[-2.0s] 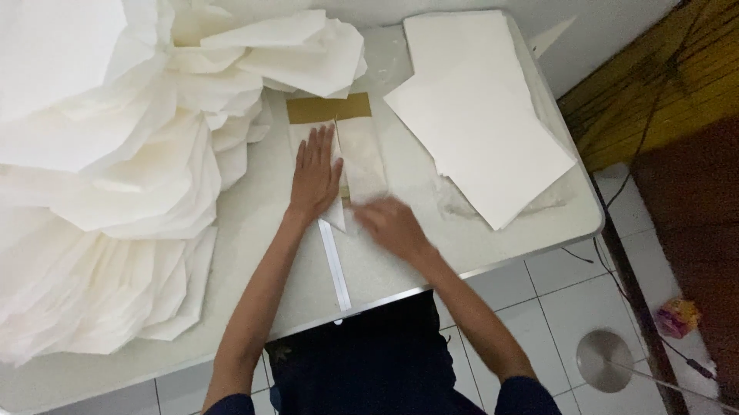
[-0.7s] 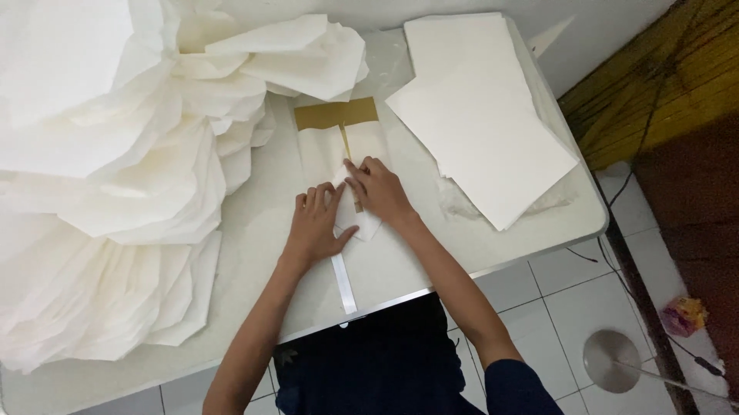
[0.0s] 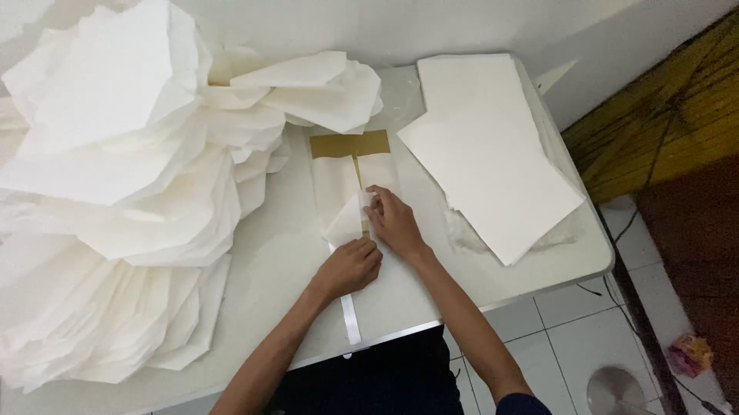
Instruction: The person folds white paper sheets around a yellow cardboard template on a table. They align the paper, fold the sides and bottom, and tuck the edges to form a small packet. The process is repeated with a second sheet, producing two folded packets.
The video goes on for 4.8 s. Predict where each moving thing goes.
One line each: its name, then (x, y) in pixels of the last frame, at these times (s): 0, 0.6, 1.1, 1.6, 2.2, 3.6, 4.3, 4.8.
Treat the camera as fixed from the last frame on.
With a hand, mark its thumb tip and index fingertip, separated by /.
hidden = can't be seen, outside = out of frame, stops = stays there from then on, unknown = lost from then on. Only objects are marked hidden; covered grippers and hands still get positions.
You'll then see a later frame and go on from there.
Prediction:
folded white paper sheet: (352, 198) (354, 196) (350, 199) (355, 192) (350, 195) (348, 192) (340, 210) (340, 208)
yellow cardboard template: (349, 144) (354, 145) (344, 145) (357, 140) (339, 143) (344, 137) (328, 155) (329, 155)
left hand: (377, 265)/(373, 263) (358, 245)/(360, 243) (347, 246)/(342, 242) (342, 228)/(323, 195) (351, 207)/(350, 176) (353, 194)/(357, 187) (344, 220)/(352, 206) (353, 225)/(357, 221)
right hand: (367, 208)/(368, 190) (361, 249)/(369, 239) (363, 237)/(370, 235) (362, 229)/(362, 225) (363, 235)/(357, 233) (365, 226)/(343, 214) (365, 244)/(343, 235) (362, 246)/(356, 236)

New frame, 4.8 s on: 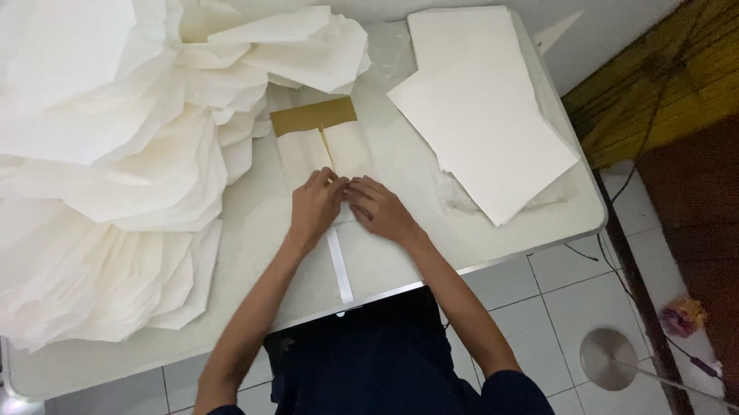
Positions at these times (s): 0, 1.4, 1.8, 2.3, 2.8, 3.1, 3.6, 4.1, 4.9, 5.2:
left hand: (341, 187)/(345, 183) (336, 206)/(344, 195) (339, 201)/(340, 174) (339, 204)/(336, 188) (341, 214)/(341, 204) (343, 223)/(344, 210) (339, 209)/(341, 198) (340, 205)/(309, 174) (333, 172)/(323, 145) (332, 172)/(326, 145)
right hand: (350, 208)/(345, 199) (349, 204)/(352, 201) (349, 204)/(351, 202) (351, 199)/(352, 197) (355, 206)/(353, 203) (356, 210)/(355, 211) (347, 218)/(347, 212) (348, 209)/(331, 189) (341, 215)/(335, 182) (341, 213)/(335, 181)

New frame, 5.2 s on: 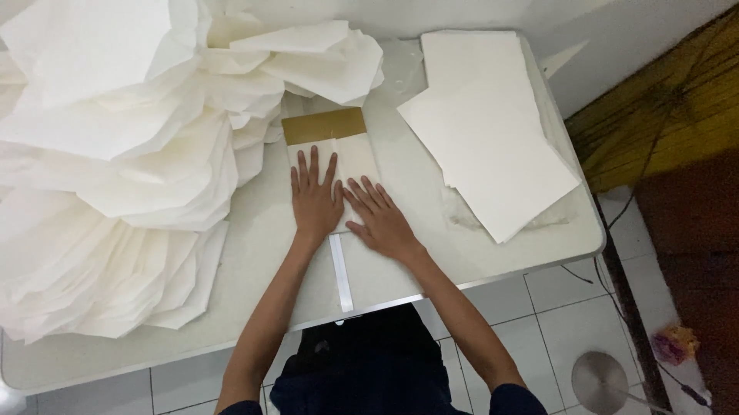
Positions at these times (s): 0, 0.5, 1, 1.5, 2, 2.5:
folded white paper sheet: (337, 183) (338, 185) (340, 203) (347, 163) (354, 163) (355, 163)
yellow cardboard template: (324, 126) (325, 127) (312, 149) (279, 160) (279, 174) (284, 173)
left hand: (339, 181)/(334, 155) (341, 184)/(333, 155) (296, 177)/(284, 158) (270, 167)/(271, 177) (269, 177)/(276, 188) (272, 184)/(272, 182)
right hand: (345, 223)/(341, 191) (347, 213)/(339, 186) (365, 246)/(347, 228) (393, 170)/(411, 134) (403, 154)/(404, 157) (401, 160)/(402, 163)

